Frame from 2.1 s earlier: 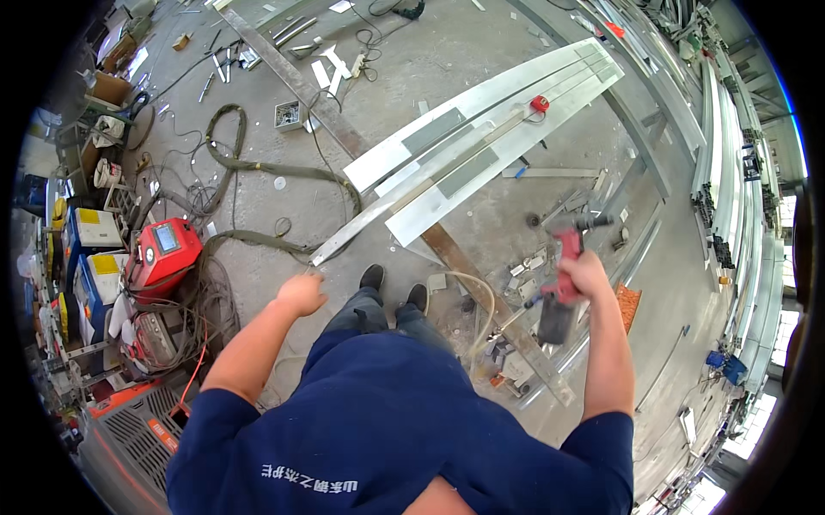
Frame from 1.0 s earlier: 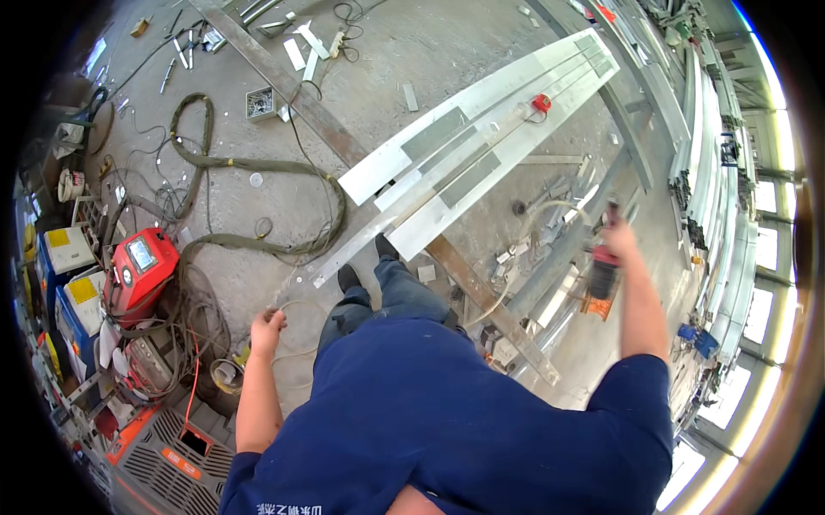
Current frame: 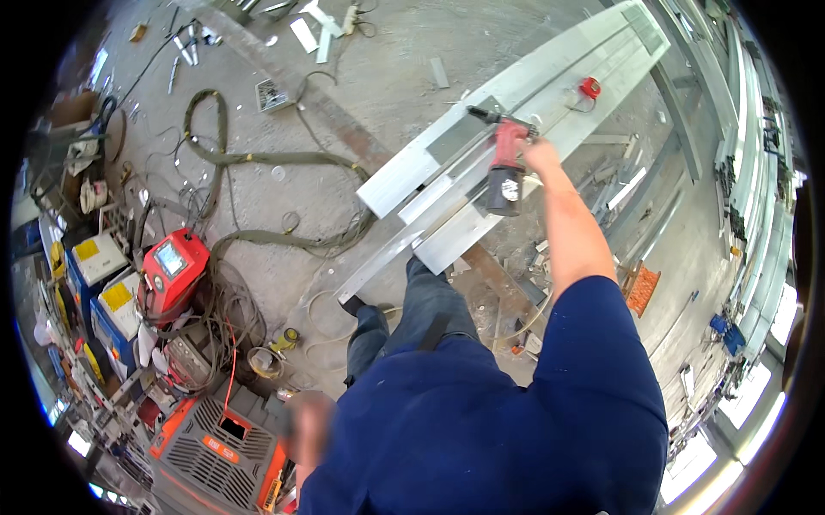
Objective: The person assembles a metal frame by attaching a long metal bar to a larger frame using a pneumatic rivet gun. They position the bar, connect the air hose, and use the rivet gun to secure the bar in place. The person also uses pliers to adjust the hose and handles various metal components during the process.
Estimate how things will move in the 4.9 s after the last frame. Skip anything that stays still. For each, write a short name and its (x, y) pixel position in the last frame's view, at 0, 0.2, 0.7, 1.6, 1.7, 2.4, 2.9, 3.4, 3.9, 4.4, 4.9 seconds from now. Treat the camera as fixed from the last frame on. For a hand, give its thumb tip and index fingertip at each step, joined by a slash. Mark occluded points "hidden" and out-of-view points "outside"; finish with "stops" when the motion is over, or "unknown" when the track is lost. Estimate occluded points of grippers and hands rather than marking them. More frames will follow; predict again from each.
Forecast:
gray box of rivets: (272, 94) (272, 94) (272, 94) (272, 94) (272, 94) (274, 117) (241, 164) (211, 195) (352, 222) (492, 272) (525, 226)
pale yellow air hose: (539, 313) (558, 233) stops
left hand: (323, 401)/(320, 393) (311, 383)/(310, 379) (246, 377)/(250, 382) (217, 293)/(216, 296) (222, 234)/(219, 237) (271, 131)/(269, 135) (225, 197)/(227, 197) (200, 208)/(206, 210) (313, 231)/(318, 232) (433, 267)/(432, 268) (455, 244)/(440, 254)
right hand: (513, 143)/(527, 148) (532, 169)/(551, 169) (490, 292)/(505, 286) (347, 288)/(364, 284) (341, 332)/(355, 336) (272, 355)/(284, 368) (267, 382)/(277, 386) (330, 374)/(331, 371) (412, 405)/(413, 401) (554, 333)/(552, 317) (534, 239)/(531, 237)

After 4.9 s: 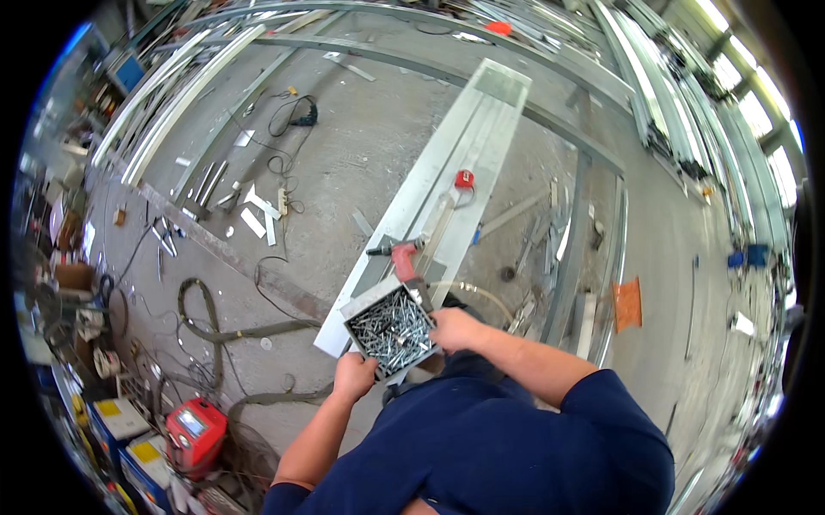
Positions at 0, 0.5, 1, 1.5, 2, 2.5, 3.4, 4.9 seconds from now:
red and black pneumatic rivet gun: (405, 264) (405, 264) (405, 264) (405, 264) (405, 264) (405, 264) (405, 264) (554, 287)
gray box of rivets: (391, 330) (465, 205) (467, 152) (473, 179) stops
left hand: (373, 360)/(369, 371) (399, 319)/(386, 321) (402, 448)/(406, 454) (407, 443)/(402, 441) (419, 438)/(415, 438) (439, 460)/(441, 462) (398, 411)/(401, 421) (441, 358)/(436, 362)
right hand: (430, 334)/(433, 333) (483, 229)/(488, 236) (479, 172)/(479, 176) (484, 200)/(488, 207) (486, 326)/(482, 324) (507, 366)/(512, 363) (480, 345)/(478, 347) (559, 269)/(547, 271)

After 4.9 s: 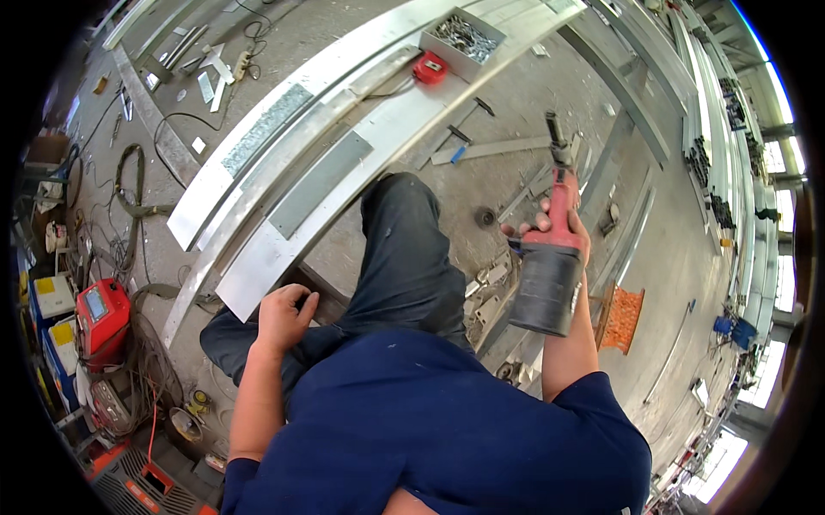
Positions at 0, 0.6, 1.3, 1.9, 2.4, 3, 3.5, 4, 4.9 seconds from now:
red and black pneumatic rivet gun: (554, 241) (371, 247) (345, 275) (317, 284) (310, 280) (311, 277) (283, 278) stops
pale yellow air hose: hidden (516, 301) (410, 259) (395, 261) (388, 257) (376, 257) (372, 268) (374, 270) (369, 275)
left hand: (316, 298)/(309, 301) (369, 239)/(379, 242) (313, 233)/(327, 234) (281, 249)/(292, 247) (273, 254)/(282, 251) (295, 275)/(304, 273) (344, 279)/(347, 261) (352, 284)/(357, 265) (351, 286)/(353, 271)
right hand: (572, 211)/(547, 208) (399, 288)/(401, 247) (406, 269)/(404, 256) (390, 273)/(386, 255) (383, 265)/(379, 254) (369, 265)/(365, 258) (381, 276)/(379, 270) (372, 271)/(371, 270) (373, 277)/(369, 272)

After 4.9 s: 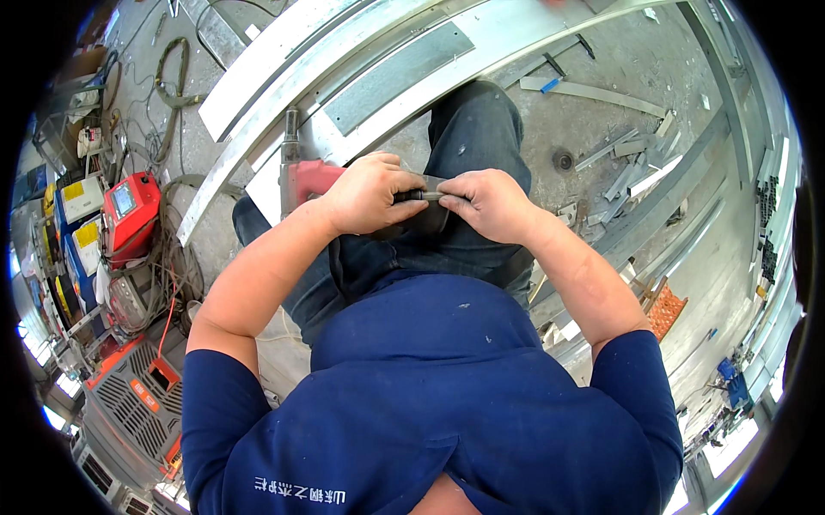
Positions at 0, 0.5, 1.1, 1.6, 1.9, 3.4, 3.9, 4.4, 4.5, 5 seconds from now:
red and black pneumatic rivet gun: (331, 184) (329, 184) (323, 183) (326, 183) (321, 188) (320, 188) (320, 191) (317, 190) (318, 189) (377, 196)
pale yellow air hose: (436, 196) (433, 196) (431, 191) (433, 181) (430, 171) (430, 169) (517, 220) (439, 171) (438, 170) (518, 222)
left hand: (415, 207)/(420, 189) (413, 205)/(417, 189) (405, 201)/(408, 184) (409, 194)/(411, 177) (407, 188)/(406, 171) (407, 185)/(408, 169) (410, 189)/(408, 175) (406, 183)/(407, 164) (407, 181)/(408, 164) (402, 173)/(404, 159)
right hand: (444, 202)/(440, 194) (443, 205)/(443, 192) (438, 196)/(442, 190) (434, 179)/(441, 194) (434, 177)/(433, 164) (425, 178)/(426, 175) (424, 171)/(432, 184) (440, 181)/(439, 175) (441, 178)/(440, 175) (432, 167)/(438, 182)

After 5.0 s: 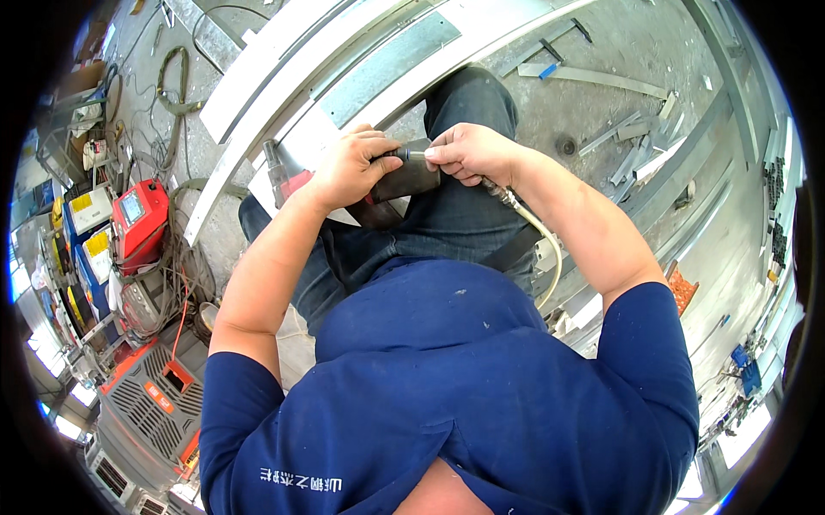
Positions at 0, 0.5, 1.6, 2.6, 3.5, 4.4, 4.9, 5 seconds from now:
red and black pneumatic rivet gun: (374, 187) (376, 188) (377, 181) (372, 182) (317, 121) (295, 132) stops
pale yellow air hose: (516, 206) (422, 159) (544, 165) (636, 84) (720, 15) (537, 167) (441, 153) (435, 164)
left hand: (397, 163)/(398, 149) (396, 168)/(396, 154) (386, 168)/(386, 154) (379, 175)/(368, 166) (330, 84)/(324, 83) (598, 241)/(467, 132) (387, 183)/(375, 121) (330, 176)/(335, 123)
right hand: (426, 155)/(433, 170) (425, 161)/(426, 165) (545, 288)/(531, 289) (675, 195)/(670, 158) unknown

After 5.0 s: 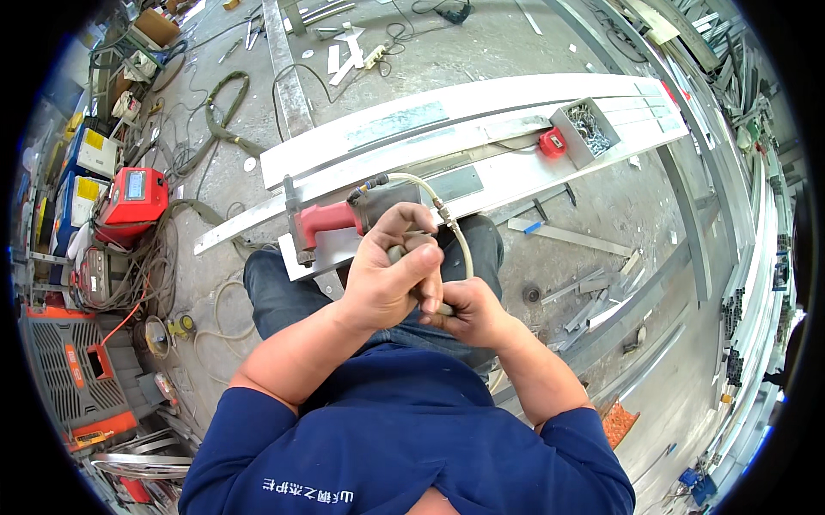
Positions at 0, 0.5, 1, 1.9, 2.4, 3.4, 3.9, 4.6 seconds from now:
pale yellow air hose: (464, 270) (372, 299) (360, 297) (348, 302) (367, 300) (392, 284) (385, 264) (393, 238)
long narrow metal bar: (380, 157) (380, 157) (380, 157) (380, 157) (380, 157) (364, 146) (210, 119) (212, 107)
left hand: (427, 253)/(431, 226) (348, 271)/(359, 286) (327, 301)/(314, 287) (333, 312)/(326, 292) (363, 308)/(362, 292) (224, 207)/(216, 197) (224, 179)/(223, 177) (243, 123)/(251, 115)
right hand: (419, 321)/(424, 307) (385, 320)/(381, 292) (363, 302)/(377, 297) (358, 309)/(367, 304) (377, 310)/(376, 295) (394, 297)/(396, 278) (390, 277)/(392, 256) (397, 261)/(403, 233)

